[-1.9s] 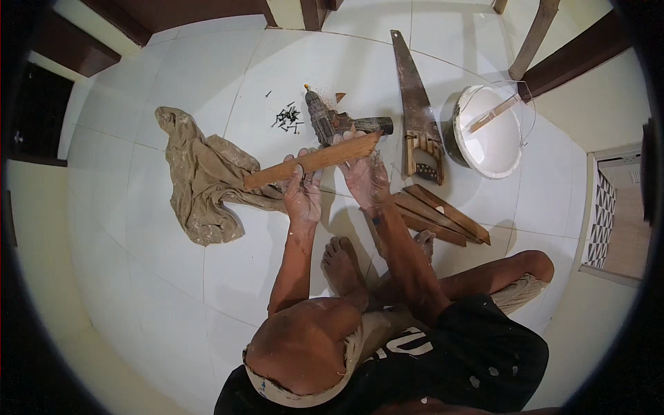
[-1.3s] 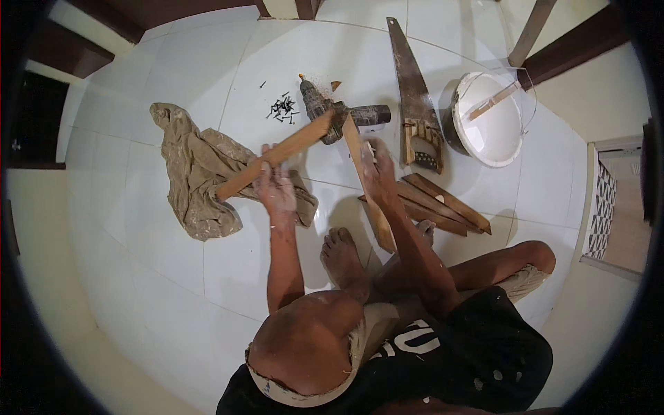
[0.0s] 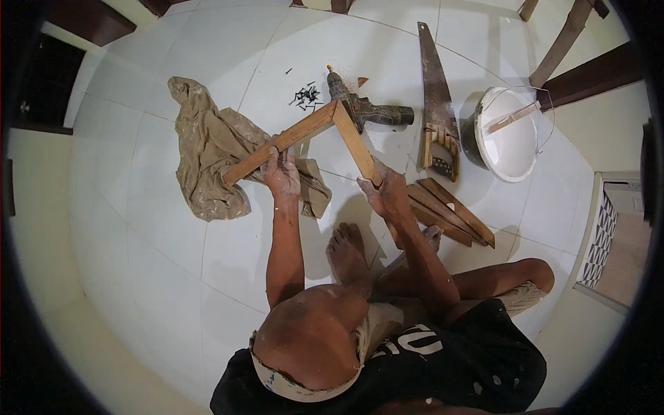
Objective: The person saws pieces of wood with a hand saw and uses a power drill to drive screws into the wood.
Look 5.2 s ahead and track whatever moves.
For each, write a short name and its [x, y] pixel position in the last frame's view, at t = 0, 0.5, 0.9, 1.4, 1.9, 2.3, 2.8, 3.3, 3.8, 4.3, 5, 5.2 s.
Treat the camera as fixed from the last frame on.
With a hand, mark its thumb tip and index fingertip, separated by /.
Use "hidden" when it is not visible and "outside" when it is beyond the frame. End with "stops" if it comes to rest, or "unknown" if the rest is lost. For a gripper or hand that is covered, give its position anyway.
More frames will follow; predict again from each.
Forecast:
hand saw with wooden handle: [438, 108] [438, 108] [438, 108] [438, 108] [437, 108] [403, 119] [380, 134] [367, 139] [368, 142] [375, 139] [383, 159] [373, 124]
light mitered wood strip: [370, 173] [368, 160] [364, 153] [329, 135] [306, 134] [298, 129] [295, 128] [290, 130] [293, 128] [298, 126] [296, 128] [301, 123]
brown mitered wood strip: [278, 143] [248, 158] [253, 179] stops
left hand: [271, 149]/[265, 141] [244, 163]/[243, 158] [314, 148]/[300, 135] [341, 119]/[335, 121] [338, 108]/[327, 118] [330, 104]/[319, 114] [327, 100]/[318, 112] [326, 93]/[320, 107] [329, 94]/[322, 107] [332, 92]/[324, 103] [332, 94]/[324, 107] [338, 91]/[328, 103]
right hand: [363, 180]/[368, 159] [360, 168]/[368, 145] [334, 161]/[334, 148] [392, 182]/[387, 158] [438, 164]/[443, 143] [413, 184]/[423, 166] [398, 200]/[404, 170] [392, 202]/[399, 170] [386, 202]/[393, 169] [389, 201]/[396, 170] [403, 221]/[408, 186] [390, 196]/[394, 162]

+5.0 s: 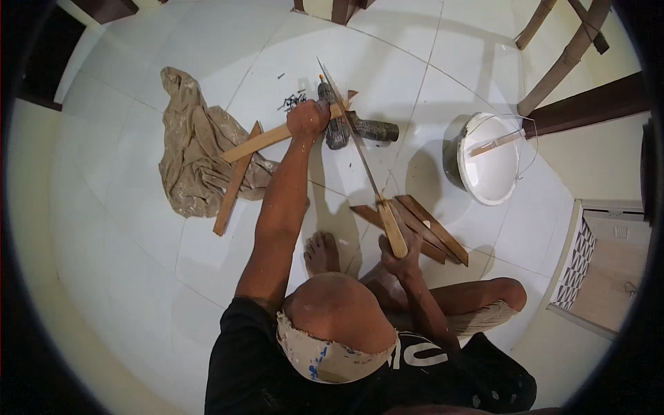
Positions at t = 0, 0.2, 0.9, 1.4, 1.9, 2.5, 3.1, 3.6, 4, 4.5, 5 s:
hand saw with wooden handle: [368, 173] [361, 138] [369, 173] [372, 182] [372, 174] [356, 135] [363, 153] [371, 161] [368, 162] [362, 157] [357, 141]
right hand: [381, 234]/[390, 201] [371, 209]/[377, 176] [383, 233]/[390, 201] [386, 238]/[391, 212] [388, 228]/[390, 209] [374, 202]/[374, 182] [378, 214]/[382, 202] [380, 221]/[388, 202] [383, 232]/[390, 209] [375, 229]/[385, 198] [362, 196]/[368, 165]

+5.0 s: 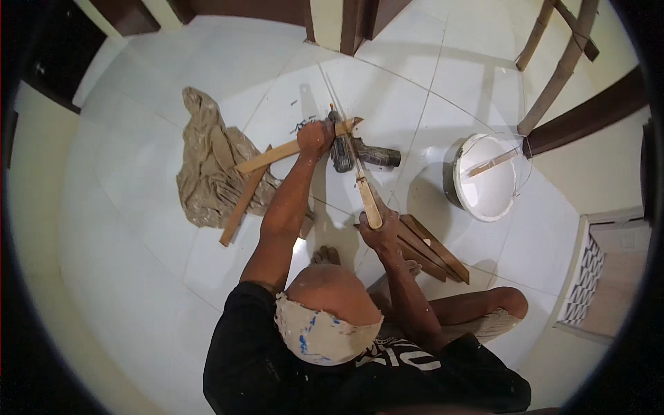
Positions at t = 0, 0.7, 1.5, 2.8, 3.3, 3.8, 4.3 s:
hand saw with wooden handle: [355, 161] [344, 149] [358, 160] [366, 158] [359, 145] [349, 142] [353, 153]
light mitered wood strip: [295, 147] [282, 142] [299, 143] [303, 146] [302, 146] [297, 146] [295, 146]
left hand: [326, 122]/[318, 132] [303, 94]/[288, 94] [335, 116]/[325, 127] [333, 120]/[329, 127] [332, 120]/[328, 127] [337, 122]/[331, 130] [327, 118]/[323, 126]
right hand: [361, 213]/[367, 184] [355, 206]/[360, 199] [367, 217]/[375, 188] [378, 227]/[384, 199] [368, 212]/[371, 191] [367, 206]/[370, 184] [366, 213]/[372, 200]

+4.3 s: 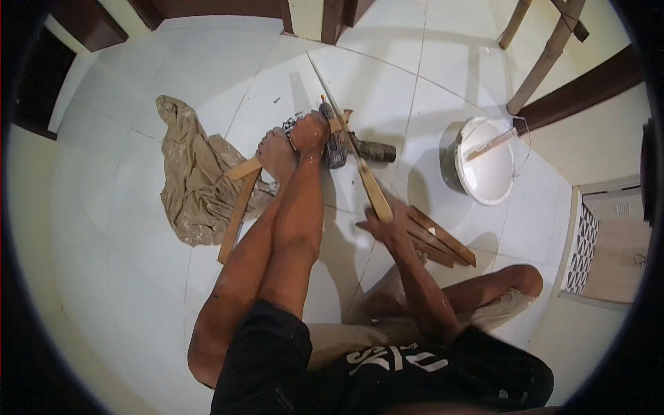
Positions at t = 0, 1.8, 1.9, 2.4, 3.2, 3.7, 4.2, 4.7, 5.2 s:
hand saw with wooden handle: [355, 148] [394, 196] [371, 155] [363, 158] [381, 157] [383, 174] [374, 183] [389, 208] [386, 189]
light mitered wood strip: [289, 144] [300, 145] [296, 146] [293, 149] [309, 145] [296, 149] stops
left hand: [322, 112]/[317, 121] [332, 111]/[327, 122] [331, 112]/[324, 122] [326, 117]/[320, 127] [339, 117]/[333, 128] [329, 115]/[322, 125] stops
right hand: [374, 210]/[378, 196] [411, 260]/[415, 245] [393, 224]/[398, 200] [381, 228]/[383, 198] [390, 221]/[393, 202] [399, 237]/[405, 217] [392, 245]/[398, 227] [404, 279]/[412, 250] [397, 254]/[408, 233]

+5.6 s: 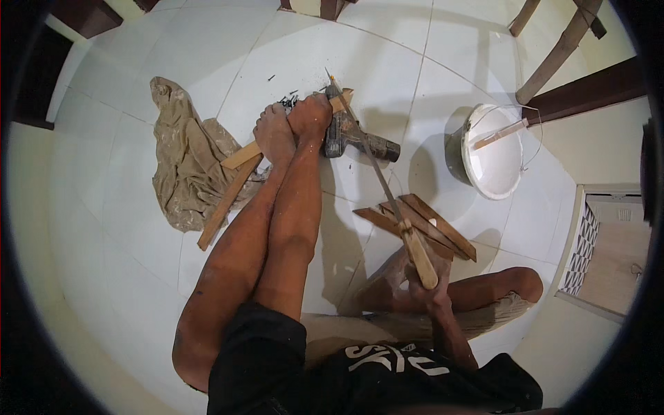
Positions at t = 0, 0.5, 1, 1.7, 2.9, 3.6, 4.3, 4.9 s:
hand saw with wooden handle: [389, 194] [381, 182] [370, 176] [357, 130] [425, 123] [425, 123] [413, 123] [373, 156]
light mitered wood strip: [287, 131] [289, 131] [285, 132] [291, 133] [306, 117] [316, 126] [287, 136] [289, 138]
left hand: [320, 97]/[314, 110] [321, 98]/[318, 112] [320, 101]/[317, 115] [323, 103]/[318, 114] [358, 81]/[352, 94] [331, 92]/[328, 102] [320, 96]/[313, 114] [321, 98]/[314, 115]
right hand: [403, 252]/[410, 227] [397, 243]/[402, 212] [386, 234]/[389, 210] [367, 192]/[371, 179] [408, 145]/[403, 131] [393, 140]/[382, 141] [406, 179]/[420, 155] [381, 216]/[390, 191]

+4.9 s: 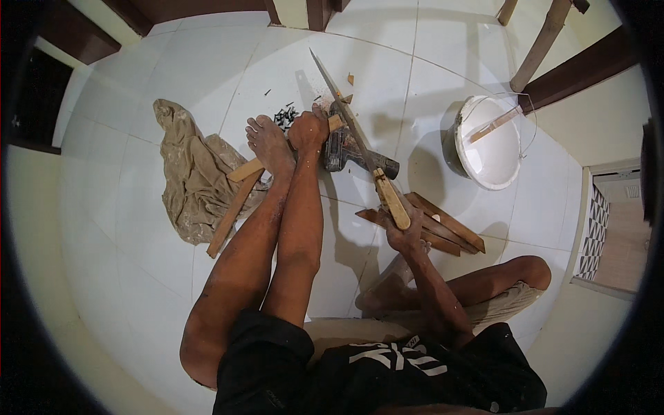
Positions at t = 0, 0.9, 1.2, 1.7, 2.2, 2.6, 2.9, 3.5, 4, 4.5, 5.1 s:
hand saw with wooden handle: [368, 158] [367, 167] [363, 165] [366, 184] [374, 188] [385, 177] [404, 171] [387, 173] [374, 179] [369, 181] [378, 178]
left hand: [316, 106]/[311, 123] [314, 107]/[309, 124] [313, 106]/[308, 119] [308, 108]/[304, 119] [310, 107]/[305, 121] [309, 105]/[302, 119] [321, 104]/[306, 118] [342, 112]/[319, 125] [322, 100]/[315, 118] [315, 102]/[306, 118] [314, 105]/[306, 121]
right hand: [382, 217]/[389, 191] [381, 228]/[387, 205] [378, 226]/[382, 203] [384, 239]/[387, 211] [392, 244]/[397, 224] [405, 239]/[408, 227] [407, 236]/[420, 206] [397, 236]/[408, 211] [386, 240]/[395, 216] [376, 250]/[382, 226] [383, 238]/[389, 215]

